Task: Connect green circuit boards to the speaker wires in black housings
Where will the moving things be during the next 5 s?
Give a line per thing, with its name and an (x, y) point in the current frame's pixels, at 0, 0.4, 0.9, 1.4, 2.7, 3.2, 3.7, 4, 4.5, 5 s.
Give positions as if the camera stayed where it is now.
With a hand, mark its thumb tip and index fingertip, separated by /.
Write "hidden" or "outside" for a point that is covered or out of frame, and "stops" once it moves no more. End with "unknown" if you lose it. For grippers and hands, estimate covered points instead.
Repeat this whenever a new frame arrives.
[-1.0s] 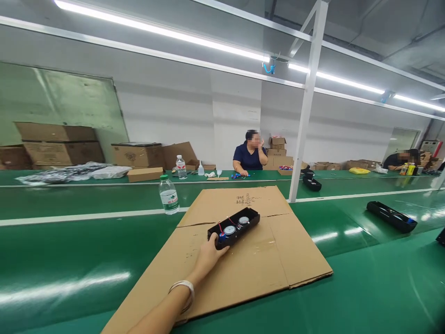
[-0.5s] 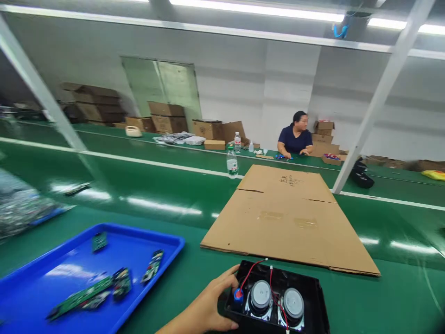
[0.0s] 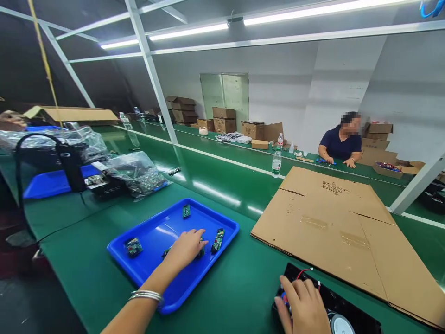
black speaker housing: (330, 311) (321, 310) stops
green circuit board: (200, 251) (209, 245) (248, 276) (257, 297) (261, 294) (260, 295) (270, 303) (289, 322) (298, 308) (303, 315)
left hand: (206, 240)/(208, 232) (206, 254)/(216, 235) (256, 289)/(255, 262) (268, 314)/(269, 293) (266, 297)/(275, 282) (270, 301)/(284, 288) (275, 300)/(284, 293) (293, 325)/(294, 312) (297, 323)/(297, 306) outside/(302, 313)
right hand: (279, 301)/(278, 283) (283, 280)/(283, 270) (286, 296)/(280, 298) (284, 292)/(277, 297) (280, 303)/(270, 298) (277, 308)/(272, 305) (322, 303)/(310, 293) outside (321, 327)/(310, 328) (318, 325)/outside

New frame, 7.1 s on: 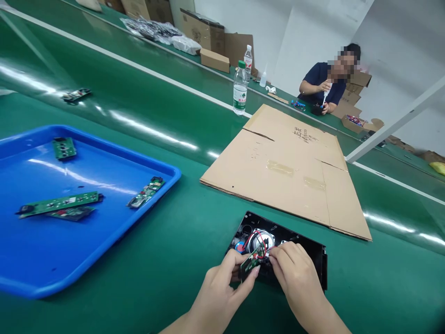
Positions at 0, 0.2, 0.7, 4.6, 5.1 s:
left hand: (255, 268)/(251, 274) (256, 270)/(254, 273) (259, 266)/(260, 271) unknown
right hand: (274, 255)/(268, 258) (273, 255)/(269, 261) (277, 253)/(274, 250) (303, 224)/(310, 213) (301, 223)/(307, 214)

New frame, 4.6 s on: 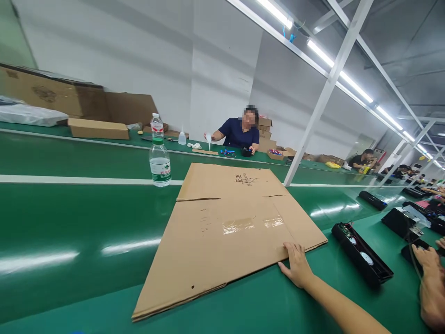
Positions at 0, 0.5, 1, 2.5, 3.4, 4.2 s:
green circuit board: hidden hidden (180, 224) (198, 229) (192, 234) (191, 233)
right hand: (281, 261)/(282, 246) (280, 261)/(280, 249) (280, 256)/(281, 245) (306, 254)/(298, 245) (269, 261)/(264, 251) (291, 252)/(285, 245)

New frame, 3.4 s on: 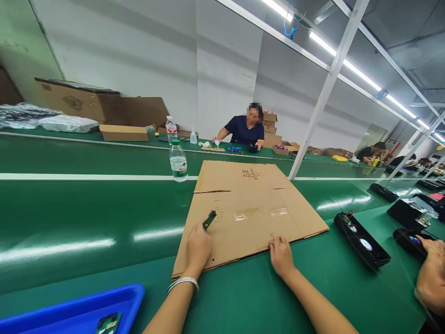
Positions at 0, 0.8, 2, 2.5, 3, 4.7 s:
green circuit board: (209, 220) (207, 219) (198, 219) (200, 219) (202, 219) (296, 249)
black speaker housing: hidden hidden (284, 196) (284, 196) (288, 195) (283, 314)
left hand: (202, 230)/(207, 221) (200, 228)/(206, 221) (193, 228)/(194, 219) (195, 226)/(197, 218) (195, 227)/(198, 219) (290, 252)/(293, 243)
right hand: (275, 244)/(270, 236) (294, 237)/(289, 232) (277, 209)/(274, 209) (278, 203)/(282, 193) (285, 201)/(294, 193) unknown

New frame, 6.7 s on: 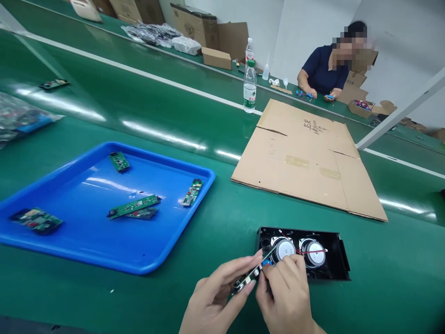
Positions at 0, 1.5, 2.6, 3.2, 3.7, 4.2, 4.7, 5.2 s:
green circuit board: (249, 276) (276, 271) (286, 262) (285, 268) (283, 277) (287, 269) (291, 263) (291, 264)
left hand: (254, 278)/(254, 265) (283, 274)/(279, 258) (283, 268)/(291, 255) (285, 268)/(299, 263) (285, 282)/(290, 271) unknown
right hand: (268, 271)/(259, 279) (311, 260)/(304, 260) (299, 262)/(293, 267) (297, 263)/(290, 258) (292, 239)/(285, 238) (295, 228)/(289, 232) (308, 264)/(298, 267) (304, 262)/(298, 263)

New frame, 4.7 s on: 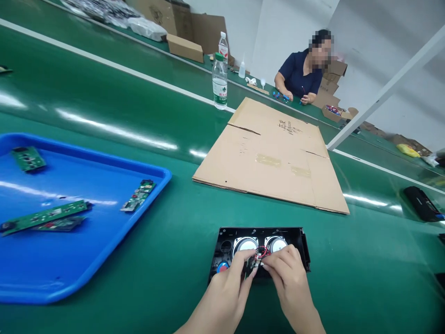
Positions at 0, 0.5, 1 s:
right hand: (269, 263)/(261, 268) (266, 262)/(261, 263) (266, 263)/(264, 251)

